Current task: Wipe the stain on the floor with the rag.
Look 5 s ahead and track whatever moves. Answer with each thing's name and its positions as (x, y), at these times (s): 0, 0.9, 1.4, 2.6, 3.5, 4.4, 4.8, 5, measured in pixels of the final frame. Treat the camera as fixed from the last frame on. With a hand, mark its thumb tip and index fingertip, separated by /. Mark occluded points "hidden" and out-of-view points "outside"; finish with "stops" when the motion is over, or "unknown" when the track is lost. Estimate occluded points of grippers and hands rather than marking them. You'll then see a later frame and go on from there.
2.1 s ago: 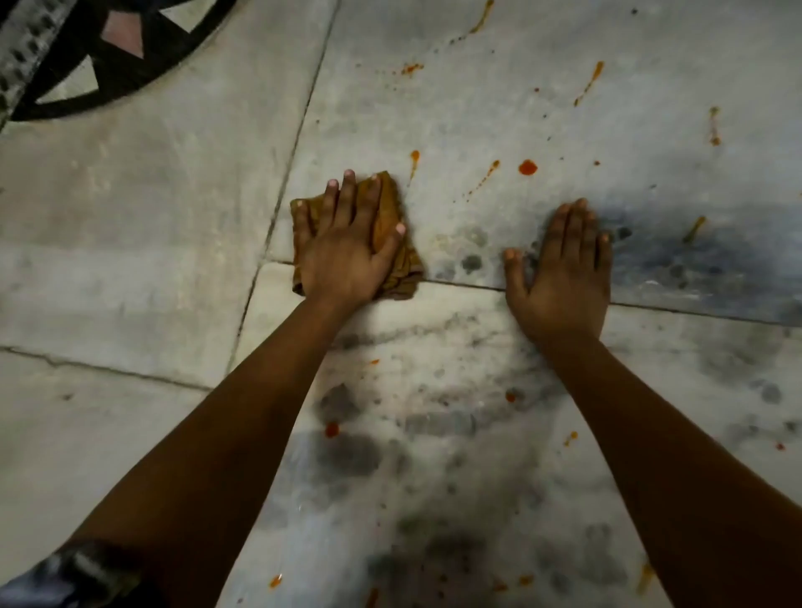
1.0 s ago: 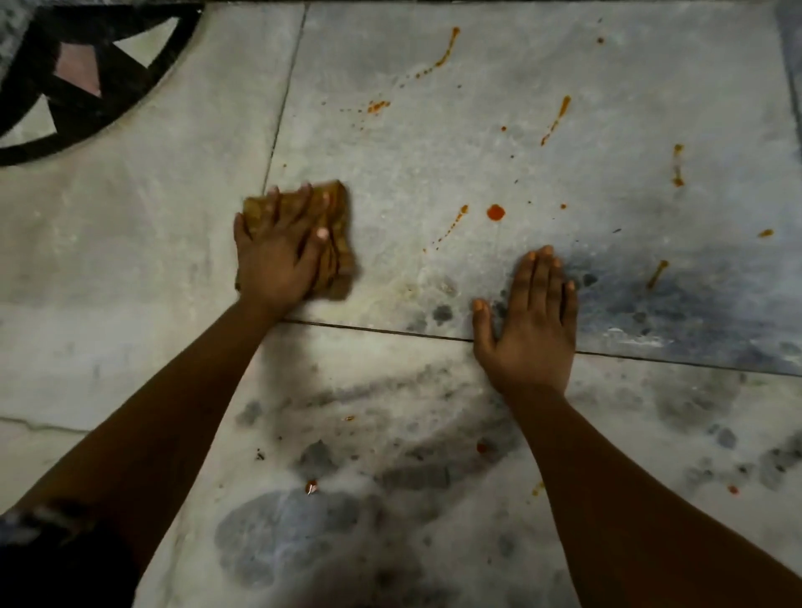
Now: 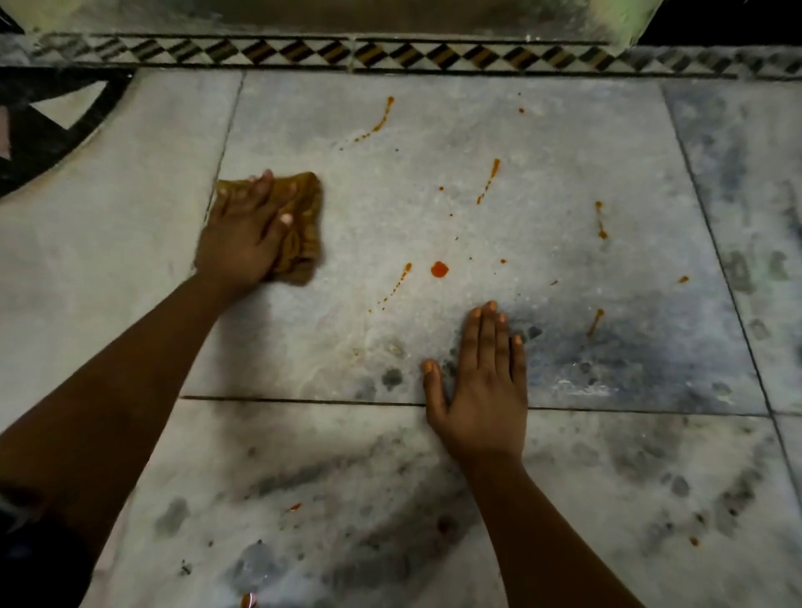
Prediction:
mustard-brown rag: (267, 227) (352, 182) (350, 161) (390, 178) (341, 284) (411, 248) (428, 300) (466, 244)
left hand: (289, 216)/(288, 186) (399, 194)/(381, 140) (384, 160)/(379, 120) (432, 179)/(422, 136) (381, 275)/(362, 230) (449, 237)/(418, 199) (463, 301)/(453, 254) (506, 241)/(482, 198)
right hand: (433, 358)/(482, 311) (434, 359)/(480, 313) (434, 360)/(478, 315) (433, 362)/(479, 315) (437, 354)/(486, 306) (641, 382)/(679, 335) (641, 379)/(684, 336) (641, 379)/(686, 335)

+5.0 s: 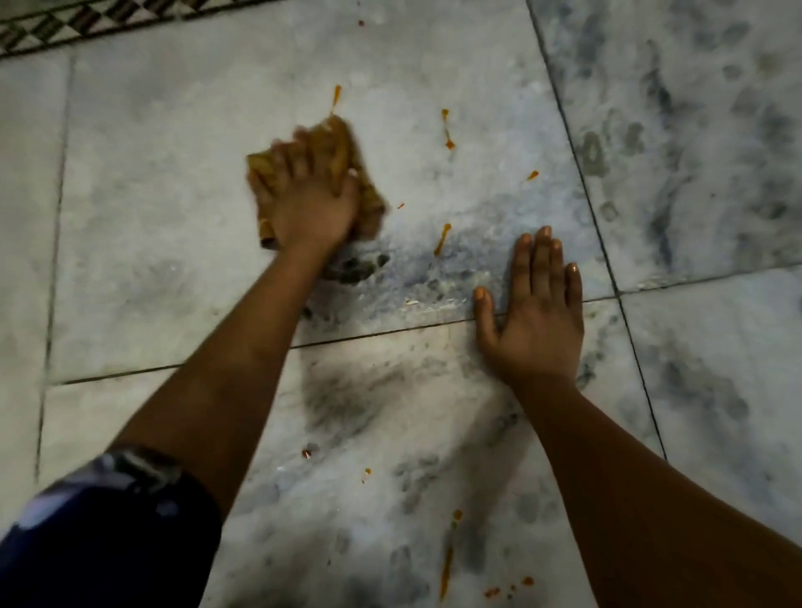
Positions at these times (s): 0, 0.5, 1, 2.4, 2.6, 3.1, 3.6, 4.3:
mustard-brown rag: (315, 184) (331, 169) (334, 98) (332, 32) (383, 93) (430, 172) (504, 165) (431, 175)
left hand: (351, 173)/(321, 131) (368, 166)/(347, 120) (375, 91)/(351, 52) (387, 12)/outside (434, 97)/(431, 58) (474, 168)/(482, 119) (538, 167)/(563, 132) (471, 171)/(467, 129)

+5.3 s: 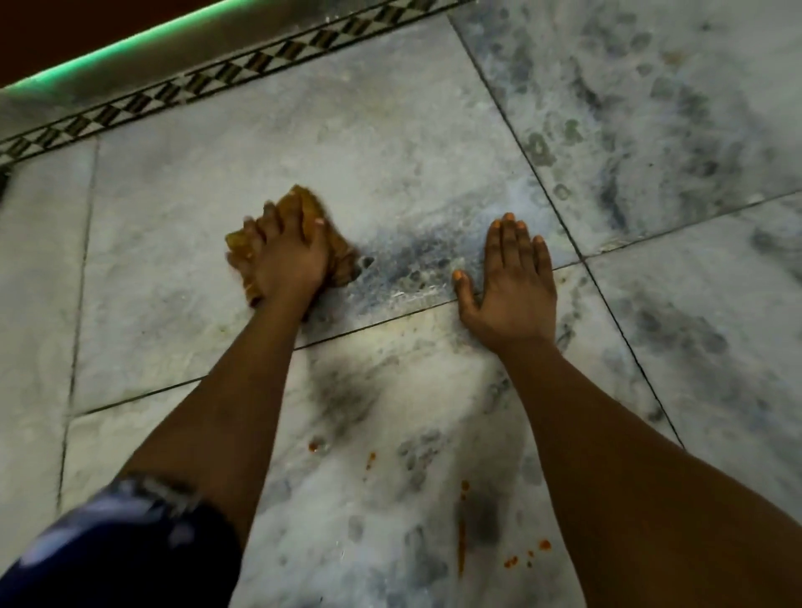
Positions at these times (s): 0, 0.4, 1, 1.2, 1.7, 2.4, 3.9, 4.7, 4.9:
mustard-brown rag: (291, 246) (388, 276) (294, 346) (166, 429) (10, 590) (113, 471) (203, 513) (323, 411) (338, 478)
left hand: (316, 222)/(287, 197) (427, 288)/(433, 232) (311, 353)/(309, 298) (191, 435)/(199, 366) (18, 580)/(13, 512) (143, 445)/(107, 409) (227, 512)/(230, 444) (360, 402)/(343, 350) (388, 480)/(367, 401)
right hand: (459, 269)/(501, 217) (465, 266)/(504, 223) (441, 326)/(460, 276) (371, 436)/(391, 341) (332, 477)/(333, 402) (304, 548)/(351, 409) (361, 540)/(404, 413) (586, 515)/(610, 415) (609, 495)/(630, 406)

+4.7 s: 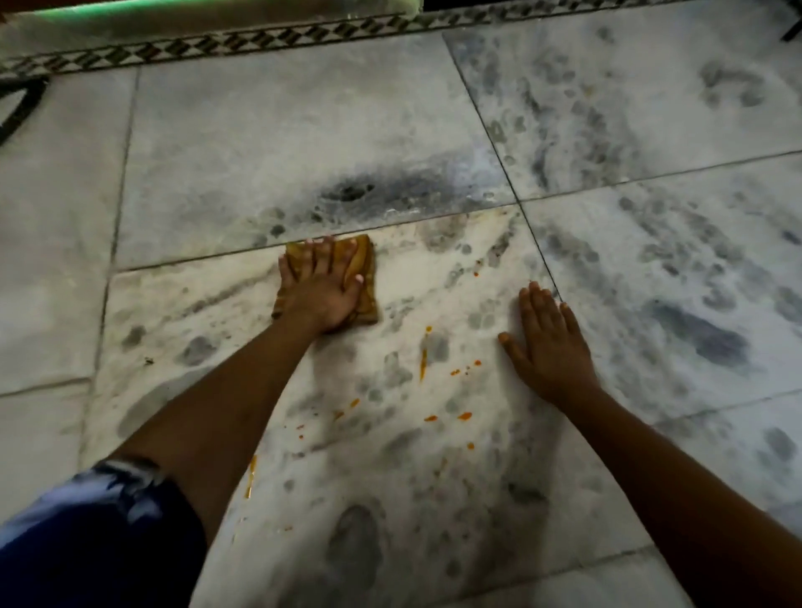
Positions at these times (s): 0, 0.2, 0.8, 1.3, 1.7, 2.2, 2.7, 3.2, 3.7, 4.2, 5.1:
mustard-brown rag: (328, 281) (341, 313) (364, 315) (376, 300) (470, 275) (480, 276) (495, 271) (483, 293) (467, 342) (464, 322) (389, 312)
left hand: (358, 274)/(348, 240) (379, 310)/(364, 269) (395, 311)/(379, 273) (405, 286)/(390, 253) (504, 274)/(504, 240) (510, 275)/(514, 241) (528, 270)/(528, 239) (519, 289)/(514, 251) (503, 338)/(487, 297) (495, 312)/(471, 273) (417, 300)/(385, 264)
right hand: (503, 332)/(524, 288) (518, 330)/(537, 288) (519, 329)/(536, 291) (520, 328)/(536, 288) (519, 330)/(535, 291) (519, 329)/(535, 290) (518, 329)/(534, 294) (526, 329)/(535, 295) (522, 375)/(529, 331) (524, 380)/(530, 334) (523, 372)/(530, 329)

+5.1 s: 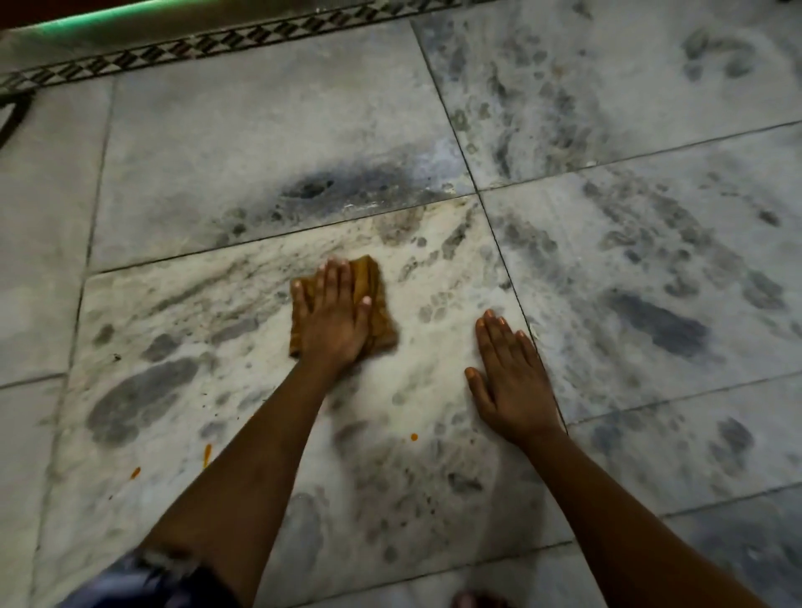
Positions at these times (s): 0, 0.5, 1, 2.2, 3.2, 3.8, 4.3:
mustard-brown rag: (342, 307) (297, 349) (296, 380) (190, 409) (157, 376) (119, 440) (141, 488)
left hand: (366, 294)/(340, 260) (320, 336)/(297, 298) (319, 369)/(307, 329) (214, 405)/(216, 352) (179, 356)/(174, 323) (137, 422)/(138, 382) (162, 468)/(160, 425)
right hand: (471, 365)/(482, 321) (415, 376)/(423, 328) (416, 375)/(425, 328) (294, 386)/(291, 343) (274, 411)/(290, 360) (277, 431)/(290, 381) (273, 433)/(290, 380)

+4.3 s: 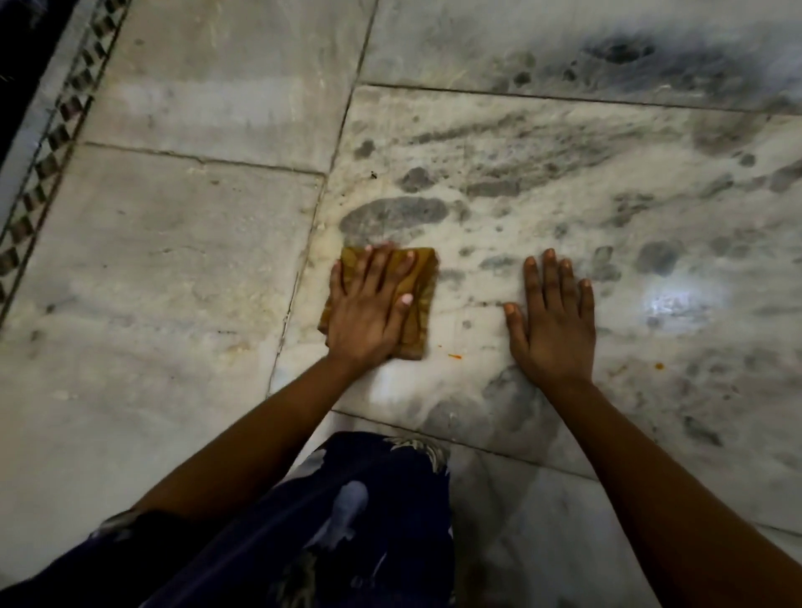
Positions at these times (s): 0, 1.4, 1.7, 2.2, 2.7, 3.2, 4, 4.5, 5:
mustard-brown rag: (380, 301) (433, 317) (440, 284) (516, 343) (534, 374) (602, 403) (602, 255) (582, 366) (669, 372)
left hand: (405, 291)/(404, 254) (467, 324)/(464, 274) (475, 286)/(475, 244) (551, 355)/(560, 309) (564, 382)/(570, 333) (638, 420)/(648, 369) (642, 262)/(641, 218) (610, 380)/(627, 333) (708, 399)/(722, 359)
right hand: (510, 303)/(534, 261) (528, 304)/(538, 260) (531, 304)/(540, 262) (692, 337)/(698, 287) (709, 369)/(734, 324) (768, 396)/outside (762, 394)/outside (775, 395)/outside (780, 396)/outside

